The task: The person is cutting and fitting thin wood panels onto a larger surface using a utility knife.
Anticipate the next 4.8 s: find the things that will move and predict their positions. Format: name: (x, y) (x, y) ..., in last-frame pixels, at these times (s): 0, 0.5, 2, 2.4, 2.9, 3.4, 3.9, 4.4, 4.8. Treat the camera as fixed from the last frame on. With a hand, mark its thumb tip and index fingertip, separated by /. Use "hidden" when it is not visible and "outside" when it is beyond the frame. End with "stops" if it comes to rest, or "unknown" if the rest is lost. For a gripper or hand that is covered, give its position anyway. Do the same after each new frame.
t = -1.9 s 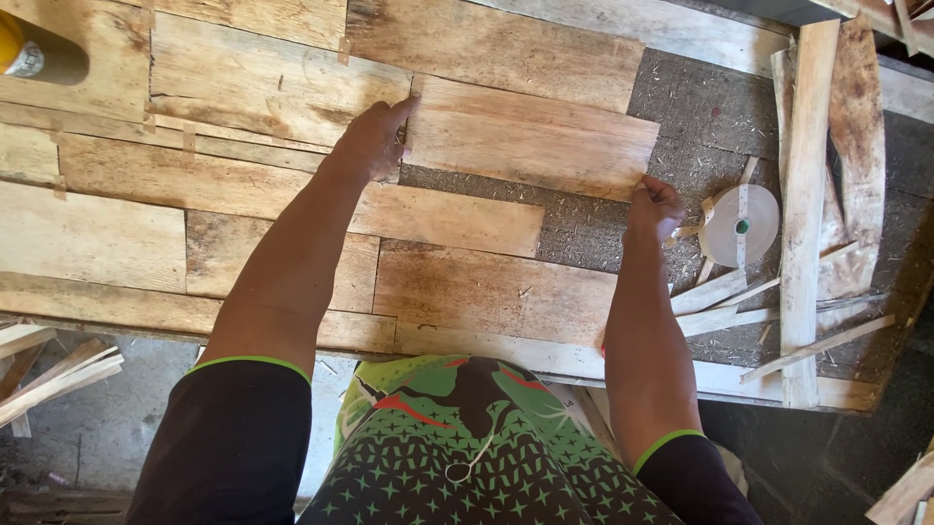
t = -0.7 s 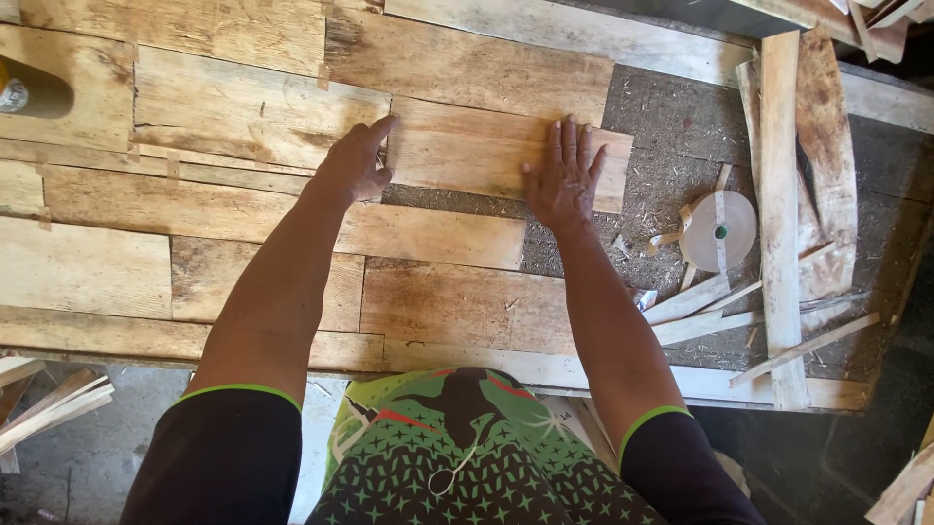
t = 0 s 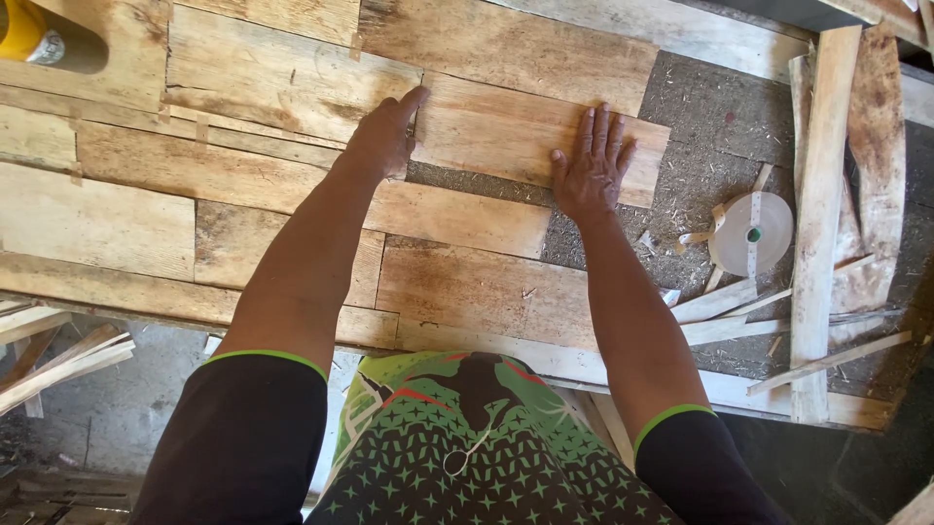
rectangular pinkish wood veneer panel: (539, 140) (530, 138) (530, 138) (530, 138) (530, 138) (530, 138) (530, 138) (516, 143) (505, 135)
red utility knife: hidden hidden (460, 257) (412, 190) (399, 104) (402, 107) (403, 104) (397, 111) (413, 118)
left hand: (406, 144)/(424, 90) (413, 138)/(417, 70) (377, 125)/(396, 91) (379, 119)/(397, 83) (388, 120)/(395, 85) (389, 120)/(394, 77) stops
right hand: (555, 150)/(593, 111) (615, 289)/(644, 272) (448, 267)/(457, 252) (408, 216)/(428, 177) (401, 137)/(410, 94) (401, 140)/(414, 96) (402, 134)/(414, 95) (397, 137)/(407, 99) (416, 149)/(418, 95)

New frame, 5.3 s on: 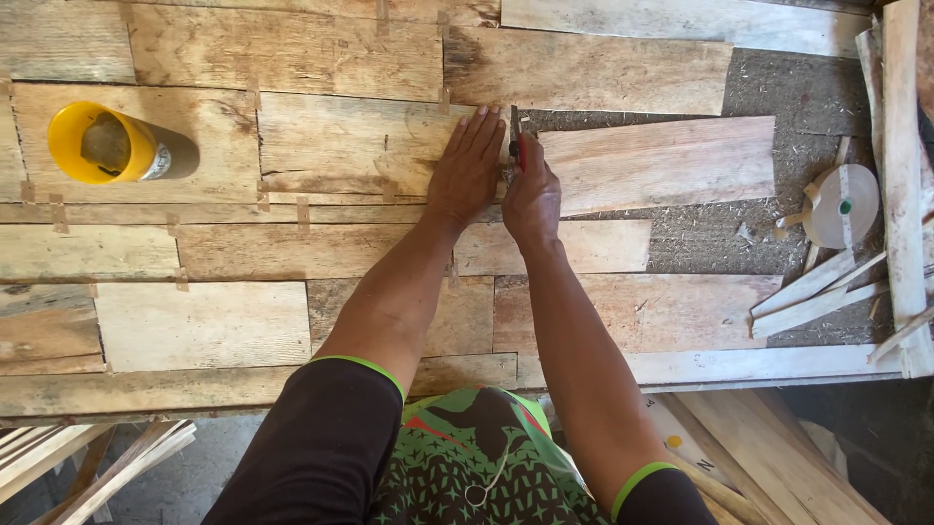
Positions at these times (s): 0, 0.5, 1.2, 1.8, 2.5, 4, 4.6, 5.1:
red utility knife: (517, 144) (514, 147) (512, 149) (514, 154) (528, 172) (518, 142) (515, 146) (512, 155)
right hand: (522, 167)/(525, 128) (519, 172)/(522, 135) (519, 168)/(520, 136) (520, 176)/(517, 140) (532, 203)/(525, 175) (521, 165)/(524, 128) (520, 170)/(526, 135) (520, 172)/(519, 137)

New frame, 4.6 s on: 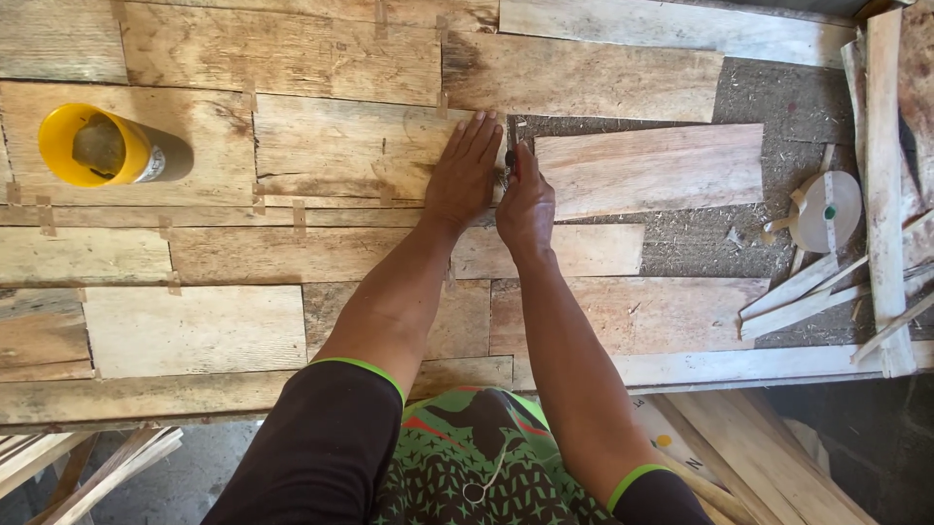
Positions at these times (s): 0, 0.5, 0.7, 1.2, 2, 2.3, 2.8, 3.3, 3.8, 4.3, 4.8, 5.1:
red utility knife: (512, 155) (509, 163) (510, 165) (508, 175) (522, 165) (513, 157) (513, 175) (513, 169) (507, 177) (527, 174) (510, 154) (522, 198)
right hand: (518, 178)/(523, 143) (517, 180)/(517, 146) (516, 186)/(515, 149) (513, 193)/(514, 160) (523, 185)/(528, 149) (516, 177)/(519, 143) (520, 193)/(516, 161) (516, 190)/(519, 158) (510, 197)/(509, 162) (528, 194)/(529, 160) (516, 177)/(519, 143) (526, 213)/(525, 186)

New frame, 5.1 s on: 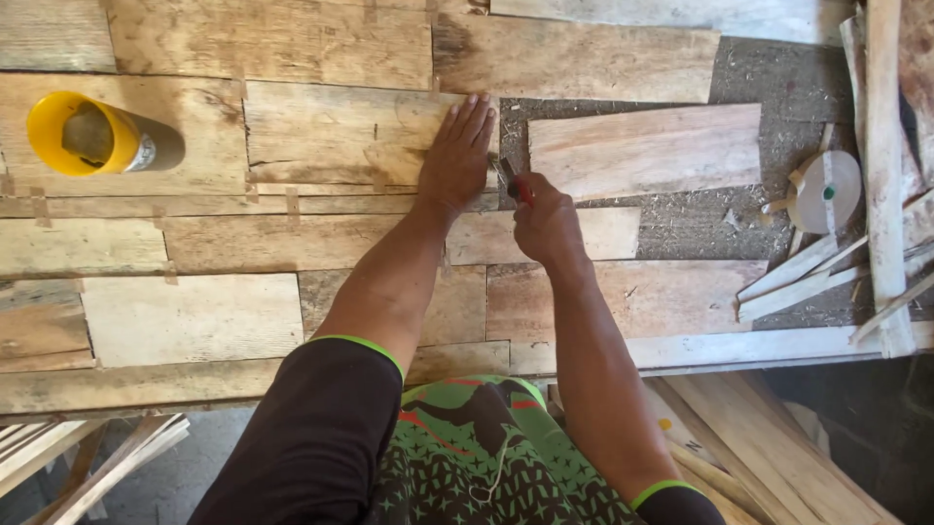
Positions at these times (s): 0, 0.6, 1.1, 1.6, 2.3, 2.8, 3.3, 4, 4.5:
rectangular pinkish wood veneer panel: (645, 152) (645, 152) (645, 152) (645, 152) (645, 152) (649, 161) (628, 151) (616, 149) (615, 149)
red utility knife: (517, 187) (540, 313) (552, 324) stops
left hand: (480, 150)/(489, 109) (495, 153)/(519, 129) (489, 156)/(490, 134) (493, 155)/(491, 129) (491, 159)/(492, 130) (492, 161)/(493, 125) (491, 163)/(496, 122) (511, 165)/(508, 128) (514, 165)/(508, 125)
right hand: (522, 203)/(520, 176) (548, 321)/(552, 306) (529, 152)/(524, 147) (522, 178)/(523, 179) (527, 129)/(523, 126) (629, 213)/(612, 130) (608, 196)/(595, 117) (598, 195)/(579, 117) (588, 195)/(580, 119)

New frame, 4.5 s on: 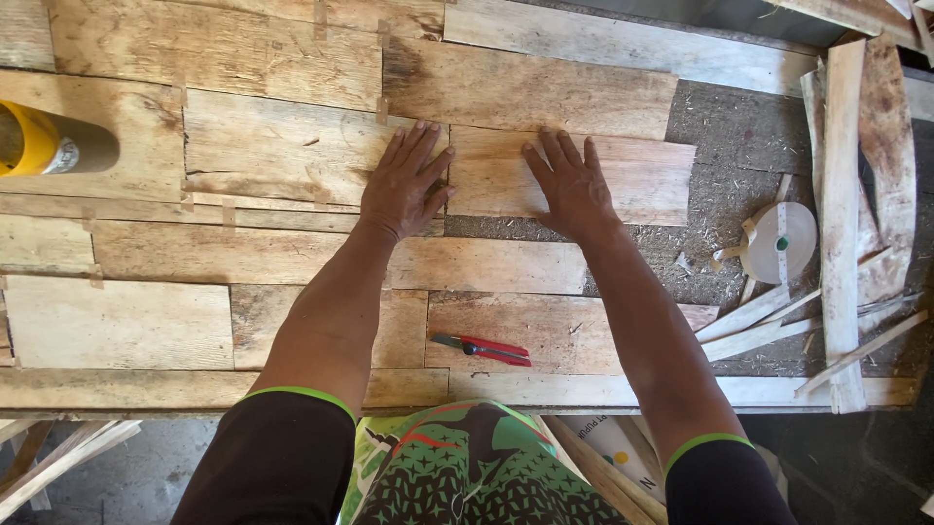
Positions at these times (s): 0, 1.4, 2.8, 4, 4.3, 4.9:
rectangular pinkish wood veneer panel: (569, 176) (568, 179) (566, 176) (578, 153) (576, 152) (570, 156)
narrow pale wood strip with tapered end: (795, 327) (795, 327) (795, 327) (795, 327) (795, 327) (784, 304)
left hand: (455, 187)/(451, 147) (447, 179)/(454, 147) (453, 187)/(451, 143) (501, 195)/(516, 163) (496, 192)/(506, 167) (503, 186)/(502, 164)
right hand: (535, 221)/(526, 145) (528, 217)/(524, 147) (561, 173)/(603, 138) (547, 143)/(586, 102) (627, 238)/(672, 219) (665, 307)/(704, 309)

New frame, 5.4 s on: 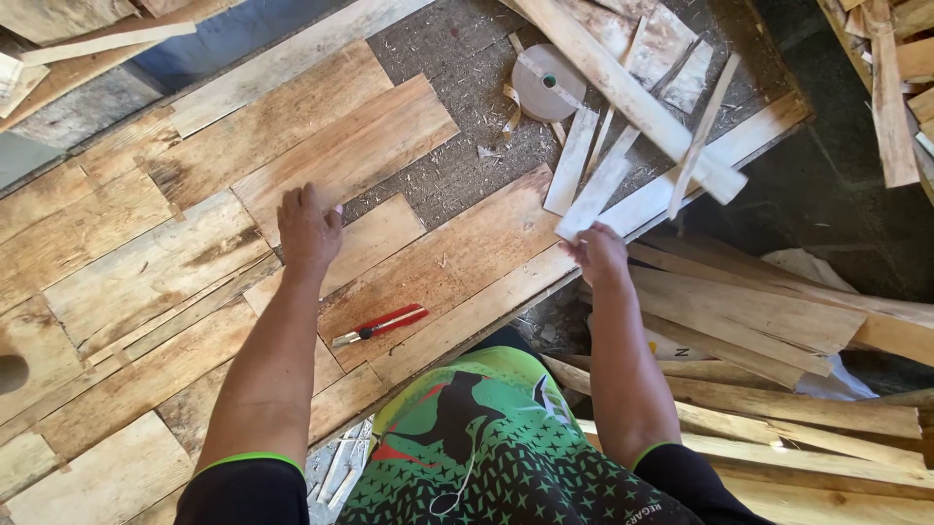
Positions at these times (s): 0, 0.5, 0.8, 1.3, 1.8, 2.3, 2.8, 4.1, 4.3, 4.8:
red utility knife: (382, 324) (382, 324) (382, 324) (382, 324) (440, 335) (499, 347) (577, 260) (539, 279) stops
narrow pale wood strip with tapered end: (628, 150) (552, 213) (549, 202) (525, 196) (530, 223) (548, 237) (542, 257) (528, 256) stops
left hand: (332, 212)/(310, 187) (487, 255)/(482, 246) (470, 239)/(468, 228) (439, 220)/(441, 210) (450, 261)/(451, 244) (457, 276)/(462, 263) (495, 295)/(496, 285) (517, 287)/(517, 255) stops
right hand: (584, 238)/(586, 225) (493, 267)/(497, 267) (546, 247)/(550, 242) (527, 264)/(526, 256) (408, 345)/(400, 329) (511, 344)/(507, 332) (576, 257)/(576, 244) (545, 284)/(538, 258) stops

